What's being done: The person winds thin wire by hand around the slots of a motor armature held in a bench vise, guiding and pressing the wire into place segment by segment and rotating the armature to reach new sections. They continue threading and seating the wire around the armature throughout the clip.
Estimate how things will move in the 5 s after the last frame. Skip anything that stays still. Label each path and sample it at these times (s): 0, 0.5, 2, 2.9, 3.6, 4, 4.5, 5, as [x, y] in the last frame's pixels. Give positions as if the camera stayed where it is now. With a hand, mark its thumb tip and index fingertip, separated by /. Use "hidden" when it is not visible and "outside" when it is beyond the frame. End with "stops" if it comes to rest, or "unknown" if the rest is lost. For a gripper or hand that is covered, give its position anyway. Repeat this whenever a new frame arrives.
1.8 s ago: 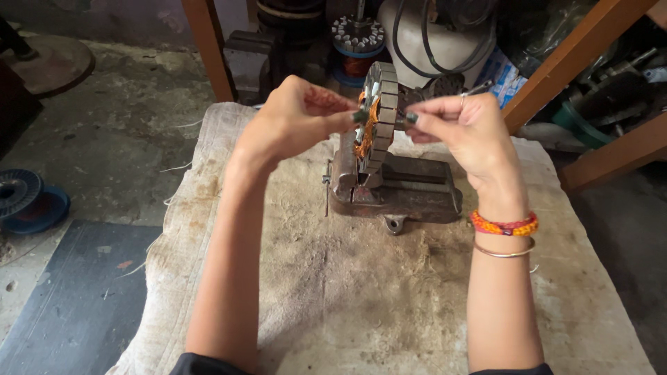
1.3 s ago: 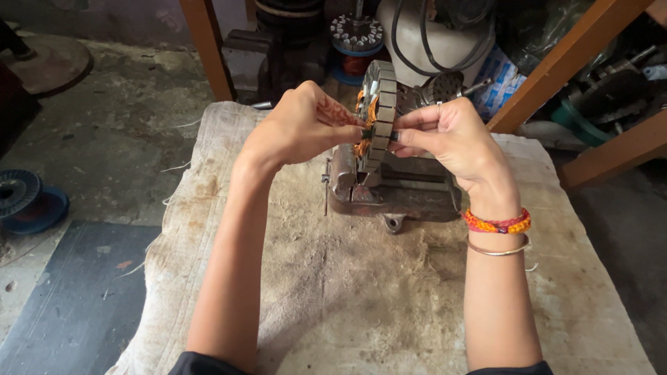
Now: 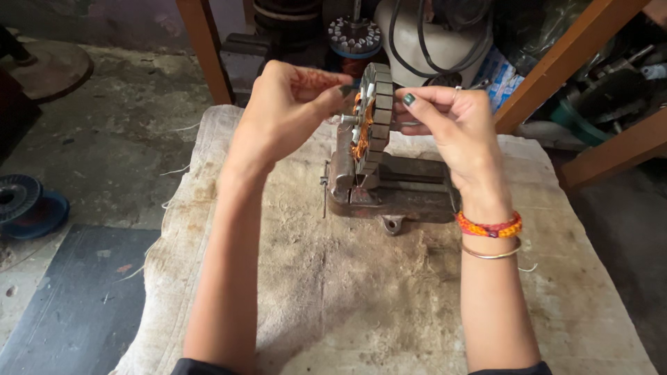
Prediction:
motor armature with copper windings: [373, 118] [373, 118] [350, 114] [367, 125] [367, 121] stops
thin copper winding wire: [377, 92] [385, 101] hidden hidden hidden hidden [351, 167] [374, 139]
left hand: [341, 100]/[346, 84] [367, 108]/[364, 90] [338, 88]/[357, 94] [351, 104]/[355, 101] [343, 118]/[338, 117] [346, 144]/[345, 138] [348, 144]/[349, 148] [339, 130]/[335, 142]
right hand: [412, 102]/[401, 94] [398, 100]/[394, 93] [363, 71]/[373, 102] [389, 94]/[394, 124] [397, 125]/[393, 111] [383, 144]/[379, 118] [354, 194]/[350, 182] [399, 144]/[393, 140]

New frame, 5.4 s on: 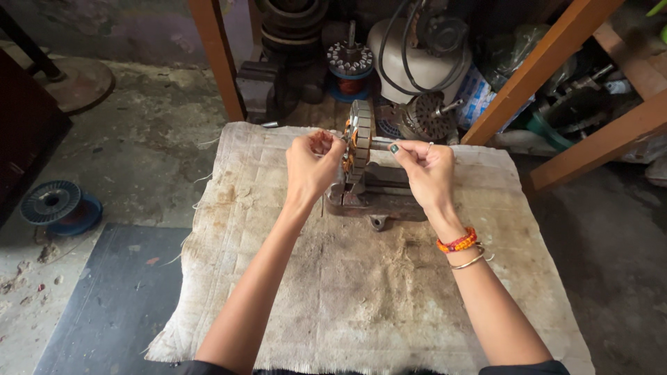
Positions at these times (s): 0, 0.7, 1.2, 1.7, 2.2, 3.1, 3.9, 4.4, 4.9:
thin copper winding wire: [373, 146] [401, 154] [419, 164] [379, 157] [365, 140] [337, 145] [354, 169] [361, 136] [336, 143]
left hand: [337, 141]/[337, 151] [380, 180]/[382, 155] [420, 192]/[407, 191] [370, 170]/[372, 170] [329, 135]/[339, 134] [321, 153]/[321, 143] [337, 181]/[338, 174] [336, 130]/[334, 125] [317, 147]/[317, 146]
right hand: [396, 151]/[392, 145] [414, 152]/[412, 149] [436, 156]/[419, 147] [383, 158]/[373, 160] [378, 142]/[373, 140] [373, 139]/[368, 138] [369, 167]/[365, 162] [384, 140]/[381, 139] [370, 145]/[366, 140]

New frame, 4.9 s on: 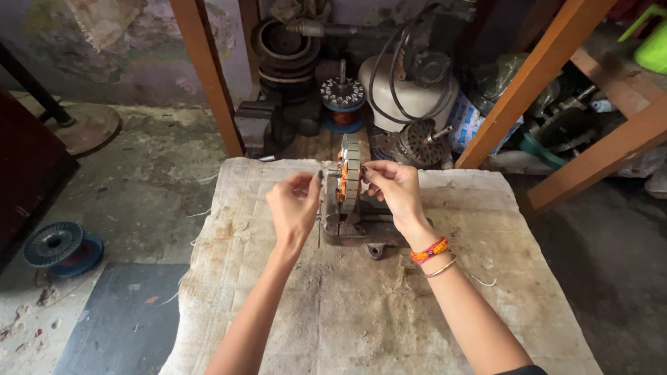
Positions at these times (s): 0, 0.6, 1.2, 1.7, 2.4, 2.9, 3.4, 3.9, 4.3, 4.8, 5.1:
thin copper winding wire: [333, 172] [330, 216] [355, 172] [359, 170] [328, 172] [322, 217] [350, 193] [358, 163] [336, 168] [325, 208] [332, 212]
left hand: [315, 176]/[315, 175] [328, 229]/[327, 226] [320, 178]/[320, 173] [331, 173]/[332, 167] [303, 176]/[306, 173] [318, 233]/[317, 231] [326, 208]/[325, 208] [332, 161]/[331, 158] [321, 168]/[321, 168] [317, 219]/[317, 216] [327, 228]/[324, 225]
right hand: [367, 172]/[363, 168] [341, 215]/[331, 207] [379, 175]/[377, 169] [385, 174]/[381, 167] [367, 172]/[364, 163] [342, 215]/[331, 206] [372, 183]/[369, 178] [378, 167]/[376, 167] [367, 170]/[364, 164] [344, 207]/[333, 201] [343, 207]/[338, 200]

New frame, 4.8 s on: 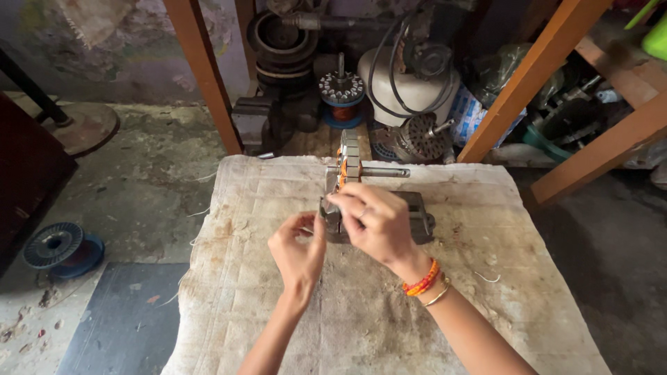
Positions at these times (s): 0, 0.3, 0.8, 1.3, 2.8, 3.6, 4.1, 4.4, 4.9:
thin copper winding wire: [325, 205] [333, 209] [356, 168] [359, 163] [322, 212] [343, 198] [343, 194] [347, 183] [360, 159]
left hand: [318, 215]/[318, 213] [328, 224]/[325, 222] [320, 171]/[321, 168] [331, 162]/[330, 159] [319, 224]/[318, 224] [321, 216]/[320, 214] [319, 212]/[318, 211] [318, 195]/[319, 192] [337, 153]/[336, 151]
right hand: [344, 204]/[333, 197] [343, 204]/[339, 196] [378, 172]/[374, 163] [379, 171]/[377, 164] [348, 210]/[330, 203] [365, 191]/[361, 181] [370, 189]/[366, 178] [375, 178]/[372, 173] [381, 164]/[376, 161]

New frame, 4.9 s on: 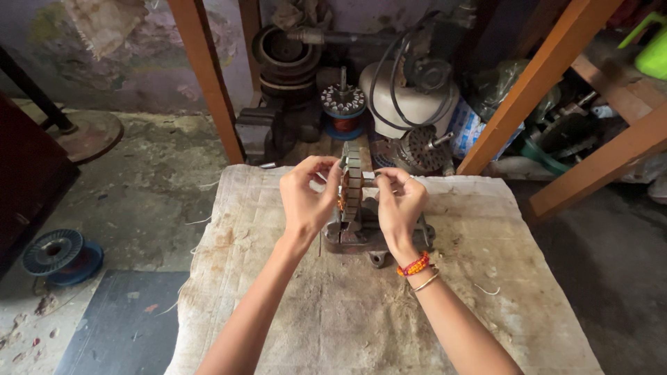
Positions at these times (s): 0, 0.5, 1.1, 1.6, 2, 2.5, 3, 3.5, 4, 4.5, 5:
thin copper winding wire: [361, 170] [333, 187] [340, 218] [357, 183] [354, 169] [333, 199] [336, 218] [353, 182] [335, 174] [327, 213] [345, 202]
left hand: [338, 164]/[337, 161] [312, 196]/[317, 196] [338, 238]/[336, 236] [332, 187]/[333, 185] [329, 167]/[327, 165] [309, 209]/[313, 210] [331, 231]/[328, 228] [329, 182]/[330, 178] [319, 173]/[321, 171] [316, 226]/[317, 224] [325, 214]/[326, 212]
right hand: [381, 175]/[376, 172] [372, 179]/[369, 173] [348, 213]/[345, 204] [378, 182]/[373, 178] [373, 174]/[372, 172] [374, 186]/[370, 178] [341, 215]/[342, 209] [376, 184]/[373, 183] [366, 176]/[361, 173] [343, 213]/[335, 205] [364, 196]/[363, 190]

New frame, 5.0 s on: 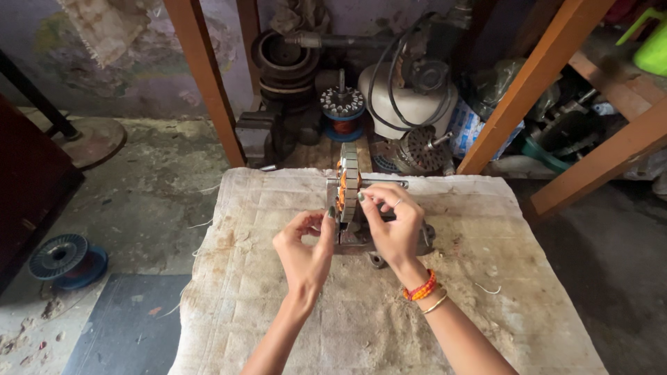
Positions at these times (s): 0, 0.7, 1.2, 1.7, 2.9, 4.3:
thin copper winding wire: [346, 203] [354, 170] [330, 211] [345, 209] [336, 193] [353, 171]
left hand: [326, 215]/[327, 214] [332, 168]/[329, 166] [317, 225]/[316, 224] [333, 222]/[332, 220] [314, 204]/[316, 202] [331, 170]/[329, 167]
right hand: [365, 197]/[364, 192] [375, 177]/[373, 179] [357, 205]/[348, 199] [358, 202]/[356, 197] [376, 179]/[374, 170] [373, 175]/[370, 176]

